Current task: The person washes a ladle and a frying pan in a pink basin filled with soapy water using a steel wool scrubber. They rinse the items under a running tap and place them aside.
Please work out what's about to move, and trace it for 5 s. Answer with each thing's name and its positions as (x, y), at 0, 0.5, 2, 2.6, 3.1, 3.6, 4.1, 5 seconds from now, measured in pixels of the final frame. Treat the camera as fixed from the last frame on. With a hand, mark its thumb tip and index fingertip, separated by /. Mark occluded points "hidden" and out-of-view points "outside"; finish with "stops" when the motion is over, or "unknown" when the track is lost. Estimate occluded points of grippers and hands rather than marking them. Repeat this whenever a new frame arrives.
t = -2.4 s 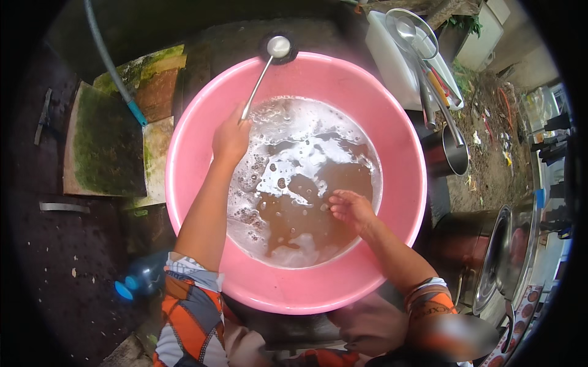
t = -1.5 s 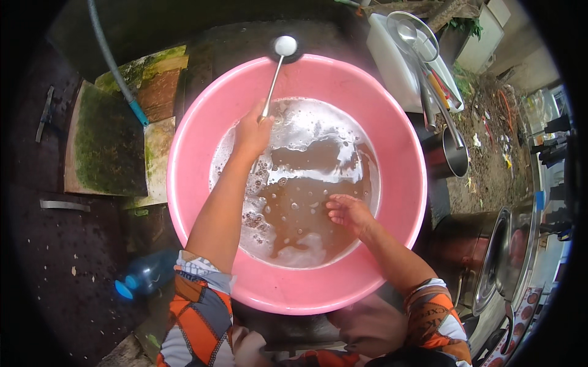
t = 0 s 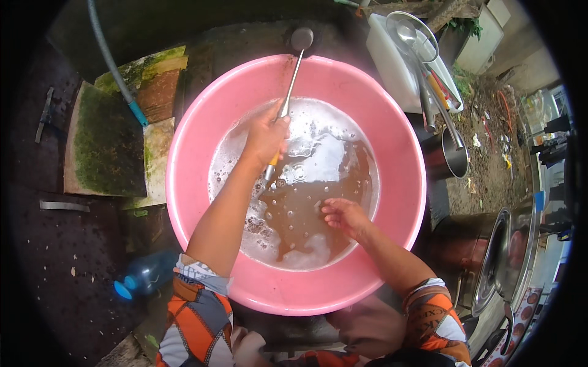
long-handled steel wool scrubber: (288, 96) (297, 104) (266, 84) (267, 76) (258, 109) (247, 90) (249, 93) (277, 92)
left hand: (288, 121)/(283, 104) (293, 140)/(286, 120) (265, 121)/(256, 100) (268, 121)/(258, 100) (254, 152)/(244, 134) (249, 133)/(237, 113) (247, 139)/(239, 117) (267, 127)/(262, 102)
right hand: (332, 202)/(327, 202) (331, 201)/(326, 203) (329, 203)/(324, 206) (348, 189)/(345, 187) (353, 104)/(339, 100) (370, 171)/(369, 168) (345, 134)/(337, 133) (354, 166)/(344, 165)

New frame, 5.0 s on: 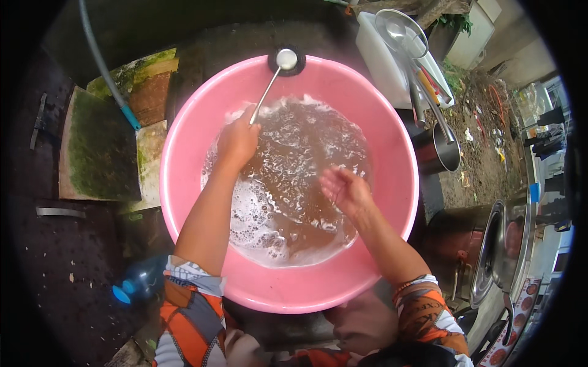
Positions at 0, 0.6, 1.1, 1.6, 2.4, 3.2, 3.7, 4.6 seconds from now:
long-handled steel wool scrubber: (266, 93) (297, 147) (321, 190) (317, 197) (313, 202) (319, 203) (319, 202) (317, 197)
left hand: (257, 128)/(251, 103) (285, 187)/(287, 171) (307, 209)/(312, 197) (306, 179)/(303, 167) (305, 172)/(309, 164) (310, 193)/(313, 173) (315, 191)/(315, 178) (308, 190)/(308, 164)
right hand: (345, 164)/(335, 163) (354, 173)/(344, 170) (345, 162)/(348, 141) (322, 193)/(330, 170) (325, 197)/(325, 173) (330, 199)/(334, 174) (328, 199)/(333, 173) (330, 198)/(331, 178)

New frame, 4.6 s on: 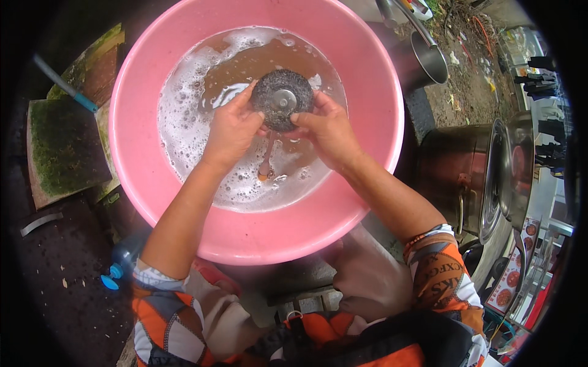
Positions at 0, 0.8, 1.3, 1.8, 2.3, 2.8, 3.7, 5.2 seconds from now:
long-handled steel wool scrubber: (278, 119) (277, 110) (273, 106) (275, 103) (255, 113) (259, 123) (272, 128) (270, 132)
left hand: (265, 112)/(262, 84) (266, 109)/(260, 86) (262, 104)/(254, 88) (270, 102)/(259, 83) (247, 92)/(252, 85) (238, 79)/(248, 78) (272, 153)/(277, 135) (268, 156)/(273, 143)
right hand: (294, 118)/(293, 95) (288, 112)/(288, 91) (290, 109)/(281, 92) (274, 117)/(272, 96) (262, 109)/(273, 74) (263, 79)/(265, 72) (310, 62)/(308, 58) (313, 90)/(313, 76)

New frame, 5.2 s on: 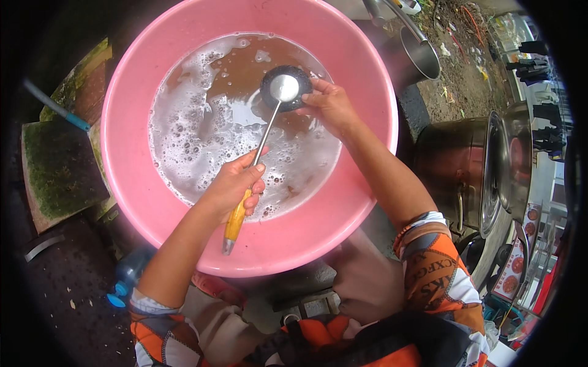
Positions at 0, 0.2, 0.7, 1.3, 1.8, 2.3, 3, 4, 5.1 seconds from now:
long-handled steel wool scrubber: (263, 142) (263, 142) (265, 141) (240, 126) (286, 131) (270, 98) hidden (96, 177) (116, 183)
left hand: (262, 168)/(266, 153) (262, 169)/(266, 154) (265, 173)/(264, 153) (245, 149)/(244, 144) (293, 170)/(289, 165) (275, 143)/(271, 131) (217, 174)/(215, 157) (115, 199)/(102, 182) (133, 198)/(120, 186)
right hand: (304, 96)/(303, 81) (301, 97)/(303, 81) (295, 90)/(301, 75) (260, 140)/(266, 129) (285, 67)/(282, 82) (256, 112)/(258, 124) (186, 81)/(179, 87) (188, 97)/(195, 91) (266, 116)/(262, 120)

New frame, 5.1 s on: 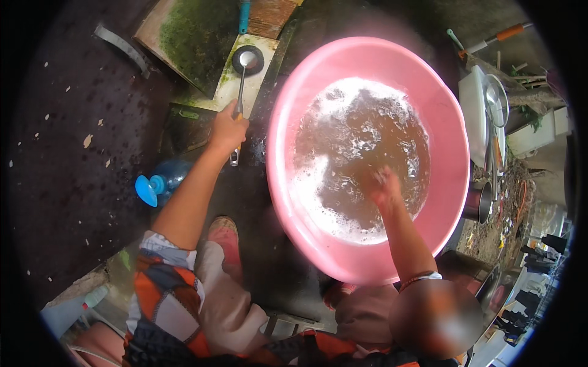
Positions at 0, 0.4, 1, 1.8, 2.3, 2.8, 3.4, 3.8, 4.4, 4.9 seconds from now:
long-handled steel wool scrubber: (240, 96) (247, 87) (253, 43) (365, 149) (377, 164) (381, 173) (377, 170) (379, 162) (379, 162) (384, 168)
left hand: (245, 123)/(236, 102) (252, 112)/(242, 92) (261, 78)/(250, 56) (350, 166)/(350, 148) (362, 181)/(363, 162) (364, 190)/(368, 170) (362, 185)/(364, 166) (359, 180)/(361, 162) (362, 181)/(365, 163) (365, 185)/(370, 165)
right hand: (385, 166)/(379, 166) (397, 123)/(387, 119) (397, 194)/(396, 192) (385, 198)/(385, 194) (414, 219)/(411, 217) (410, 231)/(408, 231) (409, 230)/(408, 227) stops

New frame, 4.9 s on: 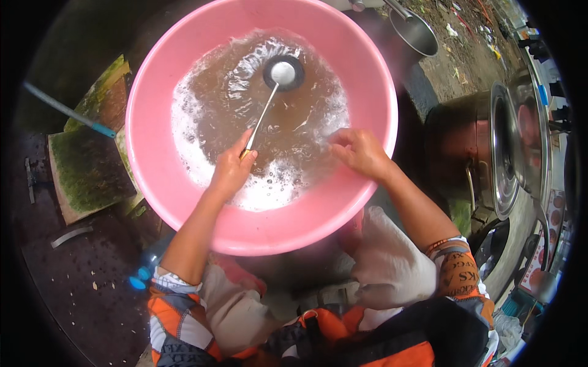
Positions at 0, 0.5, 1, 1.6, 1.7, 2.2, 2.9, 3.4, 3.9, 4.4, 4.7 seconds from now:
long-handled steel wool scrubber: (260, 120) (262, 126) (260, 126) (283, 137) (282, 137) (277, 135) (286, 127) (266, 103) (272, 114) (267, 111) (271, 109)
left hand: (254, 152)/(248, 131) (251, 156)/(250, 138) (252, 156)/(248, 137) (266, 183)/(262, 154) (266, 183)/(262, 155) (262, 179)/(258, 153) (277, 163)/(273, 149) (258, 143)/(256, 133) (274, 142)/(271, 129) (266, 157)/(269, 169) (271, 168)/(265, 172)
right hand: (335, 148)/(334, 144) (334, 149)/(335, 144) (332, 141)/(331, 131) (304, 82)/(321, 71) (307, 81)/(323, 72) (302, 83)/(310, 74) (289, 102)/(283, 109) (277, 111)/(284, 108) (280, 106)/(282, 108) (258, 121)/(259, 113) (260, 124)/(258, 115)

